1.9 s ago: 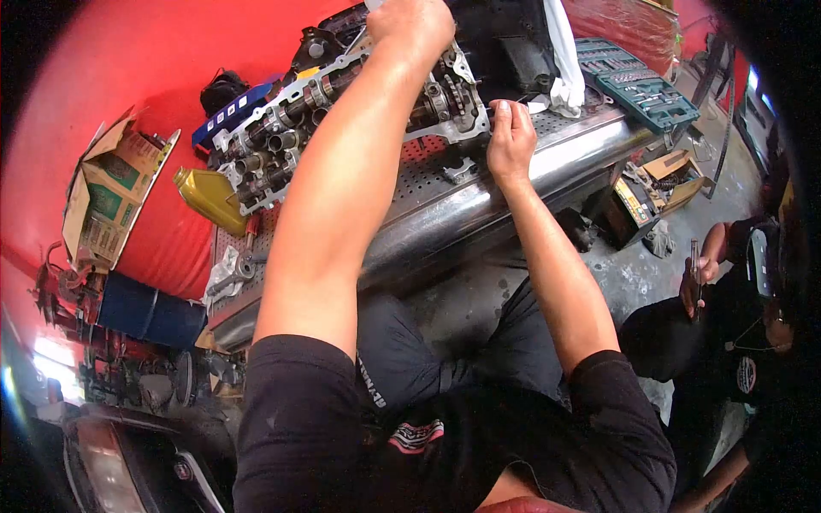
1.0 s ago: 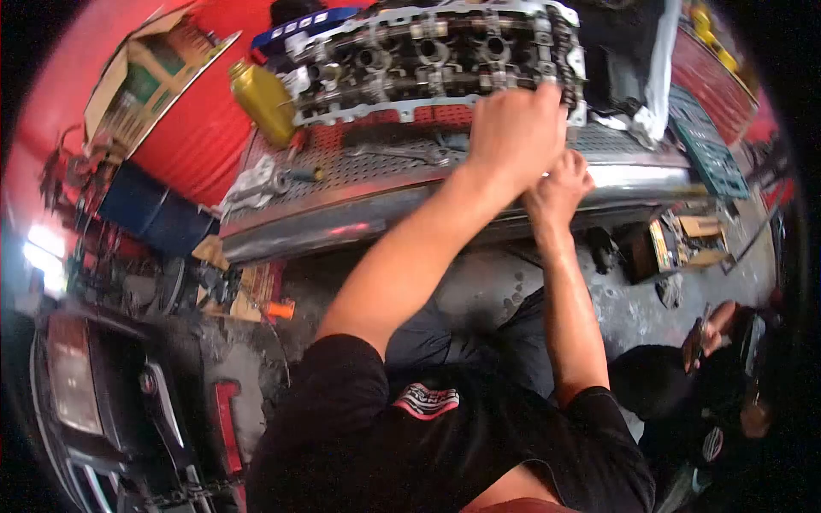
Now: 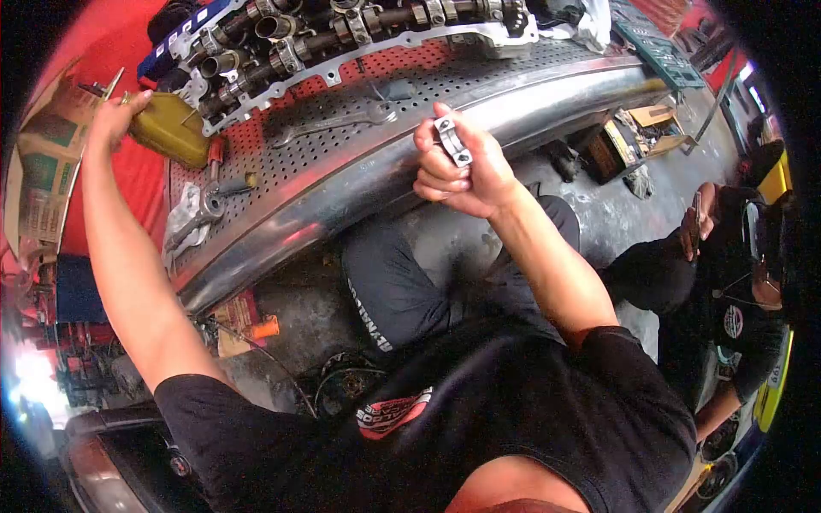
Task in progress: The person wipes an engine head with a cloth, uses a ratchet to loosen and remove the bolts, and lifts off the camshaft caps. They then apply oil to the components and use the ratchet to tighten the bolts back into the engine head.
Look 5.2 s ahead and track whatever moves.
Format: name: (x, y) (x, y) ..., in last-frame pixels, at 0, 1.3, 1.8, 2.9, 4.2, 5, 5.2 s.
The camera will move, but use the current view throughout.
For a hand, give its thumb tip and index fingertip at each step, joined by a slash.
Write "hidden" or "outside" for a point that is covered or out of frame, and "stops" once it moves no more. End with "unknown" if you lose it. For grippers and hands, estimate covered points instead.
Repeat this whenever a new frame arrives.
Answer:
silver camshaft cap: (452, 141) (435, 165) (435, 171) hidden (438, 151) (463, 157) (450, 147)
yellow oil bottle: (167, 127) (123, 162) (117, 156) (151, 169) (156, 151) stops
left hand: (148, 93)/(137, 105) (144, 193)/(136, 205) (142, 188)/(135, 202) (113, 133)/(116, 148) (393, 189)/(438, 137) (416, 190)/(461, 143) (411, 185)/(436, 133)
right hand: (448, 103)/(431, 145) (423, 125)/(409, 170) (427, 132)/(411, 175) unknown

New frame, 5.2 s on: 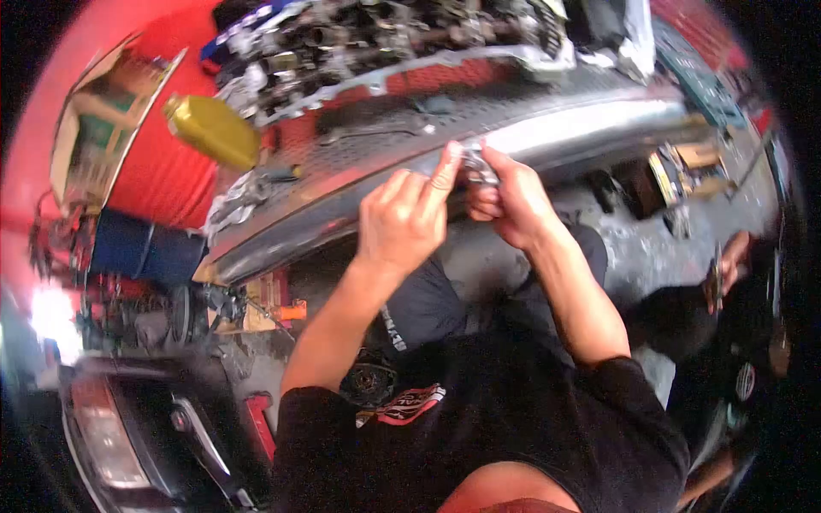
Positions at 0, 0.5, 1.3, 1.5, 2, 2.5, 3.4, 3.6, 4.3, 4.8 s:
silver camshaft cap: (476, 164) (370, 137) (285, 86) (283, 86) (287, 85) (284, 88) stops
left hand: (435, 195)/(459, 149) (359, 150)/(344, 131) (284, 93)/(284, 102) (283, 93)/(280, 103) (293, 94)/(283, 103) (292, 96)/(281, 103) (284, 96)/(286, 110) (287, 92)/(284, 107) (289, 102)/(277, 110) (285, 93)/(274, 111)
right hand: (482, 144)/(460, 166) (355, 99)/(369, 117) (371, 121)/(379, 120) (373, 123)/(379, 122) (374, 126)/(378, 125) (371, 125)/(376, 126) (370, 129)/(376, 128) (351, 131)/(354, 120) (338, 124)/(329, 105) outside

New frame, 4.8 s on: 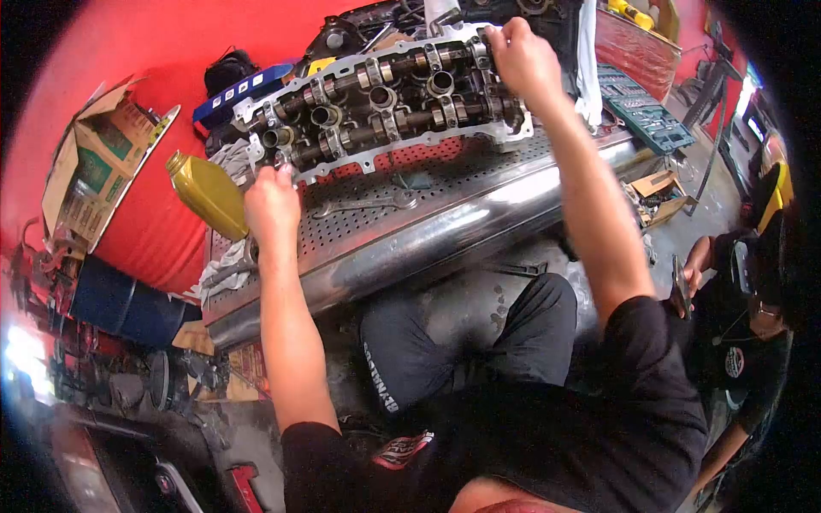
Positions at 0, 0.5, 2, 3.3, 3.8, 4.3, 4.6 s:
silver camshaft cap: (282, 160) (283, 159) (282, 162) (284, 159) (279, 143) (282, 151) (282, 149)
left hand: (286, 166)/(275, 183) (287, 166)/(279, 181) (288, 169)/(280, 185) (289, 166)/(279, 177) (282, 143)/(273, 159) stops

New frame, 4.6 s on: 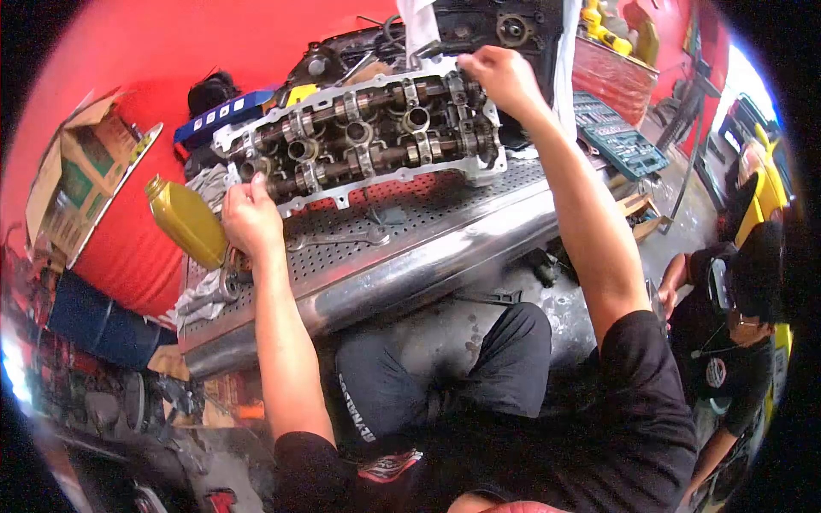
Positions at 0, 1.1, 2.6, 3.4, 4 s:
left hand: (261, 178)/(253, 192) (261, 180)/(252, 194) (257, 199)/(252, 212) (262, 198)/(252, 208) (256, 181)/(251, 193)
right hand: (466, 61)/(479, 67) (470, 81)/(488, 90) (464, 62)/(484, 68) (467, 71)/(486, 76) (474, 69)/(487, 80)

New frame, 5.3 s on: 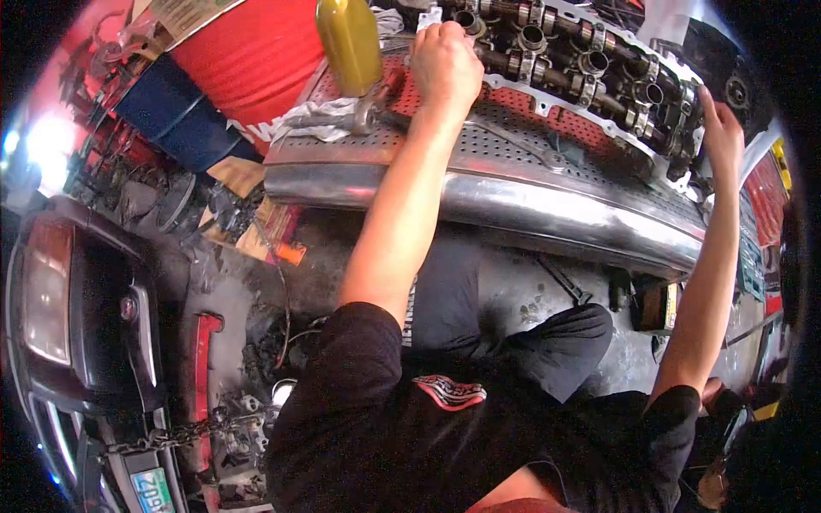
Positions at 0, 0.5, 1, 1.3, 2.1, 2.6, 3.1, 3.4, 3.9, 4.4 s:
silver camshaft cap: (467, 45) (455, 59) (455, 59) (455, 59) (455, 59) (455, 59) (455, 59) (455, 59) (455, 59) hidden
steel socket extension bar: (316, 121) (343, 122) (324, 99) (310, 83) (403, 26) (415, 17) (420, 20) (418, 24) (404, 17) (428, 22)
left hand: (469, 39)/(458, 36) (350, 130)/(352, 103) (338, 126)/(351, 111) (312, 84)/(319, 66) (427, 23)/(414, 11) outside/(418, 12) (450, 16)/(435, 9) (466, 28)/(459, 15) (415, 9)/(415, 1) (435, 14)/(414, 16)
right hand: (702, 92)/(705, 114) (655, 109)/(658, 103) (373, 134)/(390, 107) (379, 129)/(396, 91) (439, 51)/(452, 17) (447, 46)/(455, 16) (443, 48)/(464, 12) (436, 46)/(448, 22) (435, 38)/(452, 17) (440, 37)/(451, 20)

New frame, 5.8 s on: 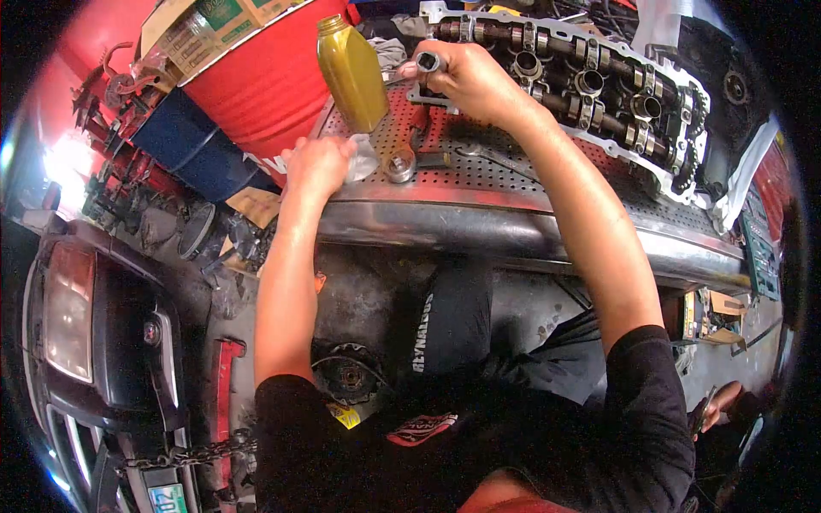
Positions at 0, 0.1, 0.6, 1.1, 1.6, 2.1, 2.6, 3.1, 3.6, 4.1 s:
red-handled ratchet: (409, 147) (409, 147) (399, 156) (382, 133) (414, 88) (429, 104) (431, 100) (428, 112) (438, 121) (388, 141)
steel socket extension bar: (430, 63) (432, 62) (411, 60) (427, 63) (426, 64) (424, 66) (425, 65) (422, 70) (416, 62) (410, 54)
left hand: (346, 152)/(337, 142) (352, 158)/(357, 138) (378, 157)/(405, 153) (400, 130)/(389, 123) (429, 70)/(419, 51) (436, 70)/(429, 52) (437, 71)/(440, 49) (434, 83)/(429, 53) (434, 74)/(438, 53) (398, 131)/(398, 139)
right hand: (421, 72)/(418, 67) (423, 74)/(415, 66) (412, 80)/(422, 54) (420, 76)/(411, 51) (427, 87)/(421, 61) (431, 84)/(434, 75) (445, 85)/(434, 67) (438, 85)/(435, 64) (425, 81)/(436, 55) (418, 78)/(425, 69)

